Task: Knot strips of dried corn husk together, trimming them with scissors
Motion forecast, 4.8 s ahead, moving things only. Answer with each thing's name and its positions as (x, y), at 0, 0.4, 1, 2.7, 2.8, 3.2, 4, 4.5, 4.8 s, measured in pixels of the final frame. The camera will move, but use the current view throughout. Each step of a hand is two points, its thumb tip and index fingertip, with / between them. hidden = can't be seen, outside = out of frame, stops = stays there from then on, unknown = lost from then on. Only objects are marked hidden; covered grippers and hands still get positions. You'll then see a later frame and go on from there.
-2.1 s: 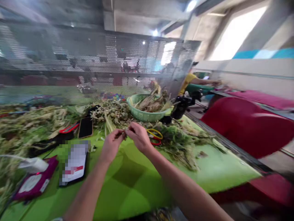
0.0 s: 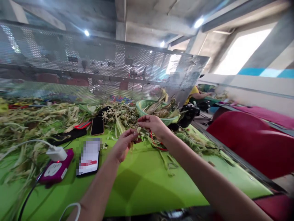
knotted corn husk strip: (137, 132) (132, 129) (128, 130) (122, 130) (123, 131) (127, 131) (129, 130) (125, 131) (129, 130)
left hand: (138, 133)/(137, 133) (133, 129)/(132, 130) (129, 129)/(127, 128) (121, 125)/(119, 126) (124, 126)/(121, 127) (129, 128)/(127, 128) (130, 129)/(128, 129) (126, 127)/(123, 128) (130, 129)/(127, 130)
right hand: (138, 123)/(139, 121) (136, 120)/(136, 118) (154, 119)/(152, 118) unknown

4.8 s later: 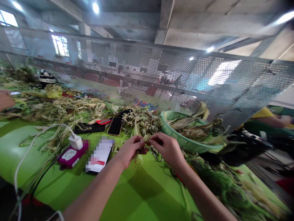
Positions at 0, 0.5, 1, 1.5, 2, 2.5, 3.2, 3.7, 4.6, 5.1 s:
left hand: (147, 142)/(143, 141) (149, 142)/(146, 144) (146, 143)/(144, 144) (150, 144)/(147, 144) (144, 143)/(144, 145) (147, 143)/(146, 142) (146, 149)/(146, 150) (145, 140)/(142, 141) (143, 139)/(141, 140) (149, 147)/(152, 139)
right hand: (151, 141)/(151, 142) (149, 141)/(150, 144) (152, 146)/(151, 149) (151, 142)/(151, 146) (148, 148)/(148, 153) (150, 142)/(152, 147) (149, 146)/(149, 150) (147, 145)/(146, 149) (146, 143)/(145, 143) (150, 140)/(150, 141)

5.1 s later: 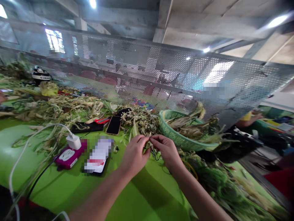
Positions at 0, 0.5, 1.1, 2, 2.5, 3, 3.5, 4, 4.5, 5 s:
knotted corn husk strip: (149, 141) (146, 144) (146, 148) (146, 153) (147, 152) (147, 152) (147, 152) (148, 149) (145, 152) (144, 150)
left hand: (149, 146)/(151, 138) (144, 142)/(144, 137) (146, 137)/(145, 141) (148, 146)/(145, 145) (149, 143)/(146, 143) (148, 142)/(144, 142) (146, 145)/(143, 142) (142, 144)/(144, 141) (138, 142)/(142, 140) (140, 141)/(145, 141)
right hand: (150, 139)/(149, 140) (150, 139)/(150, 142) (148, 142)/(150, 146) (147, 143)/(150, 147) (150, 143)/(147, 138) (151, 143)/(150, 145) (149, 145)/(148, 144) (148, 146)/(145, 139) (146, 145)/(145, 140) (146, 144)/(143, 140)

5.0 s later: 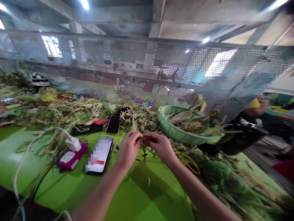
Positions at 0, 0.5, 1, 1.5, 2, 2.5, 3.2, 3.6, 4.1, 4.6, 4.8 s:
right hand: (144, 142)/(141, 137) (146, 141)/(146, 140) (145, 141)/(143, 139) (147, 139)/(147, 139) (147, 142)/(145, 141) (148, 139)/(146, 135) (151, 137)/(151, 140) (148, 135)/(146, 136) (147, 138)/(147, 140) (148, 139)/(148, 143) (147, 139)/(148, 143)

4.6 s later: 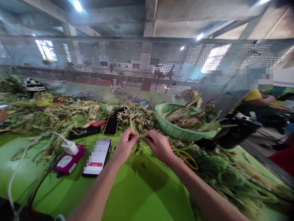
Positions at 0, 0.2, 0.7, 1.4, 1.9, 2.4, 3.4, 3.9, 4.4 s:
left hand: (138, 135)/(136, 139) (138, 137)/(135, 138) (141, 144)/(142, 143) (141, 141)/(137, 138) (140, 141)/(137, 138) (140, 143)/(139, 139) (143, 141)/(137, 138) stops
right hand: (145, 138)/(146, 142) (144, 138)/(145, 142) (143, 137)/(147, 141) (142, 140)/(140, 140) stops

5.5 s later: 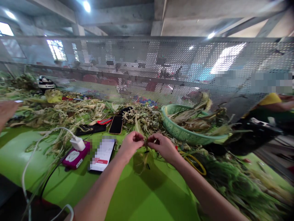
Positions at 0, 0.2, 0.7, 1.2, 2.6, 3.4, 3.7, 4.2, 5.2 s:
left hand: (145, 142)/(143, 139) (144, 142)/(143, 138) (139, 142)/(141, 140) (140, 142)/(143, 143) (146, 139)/(147, 141) (153, 146)/(148, 141) (152, 144)/(150, 143) (149, 141)/(147, 139) (144, 138)/(144, 137)
right hand: (148, 143)/(148, 141) (150, 142)/(149, 141) (157, 139)/(157, 138) (151, 138)/(156, 143) (151, 138)/(150, 137) (150, 138)/(150, 138) (149, 140)/(151, 139) (151, 136)/(153, 138) (151, 141)/(148, 141)

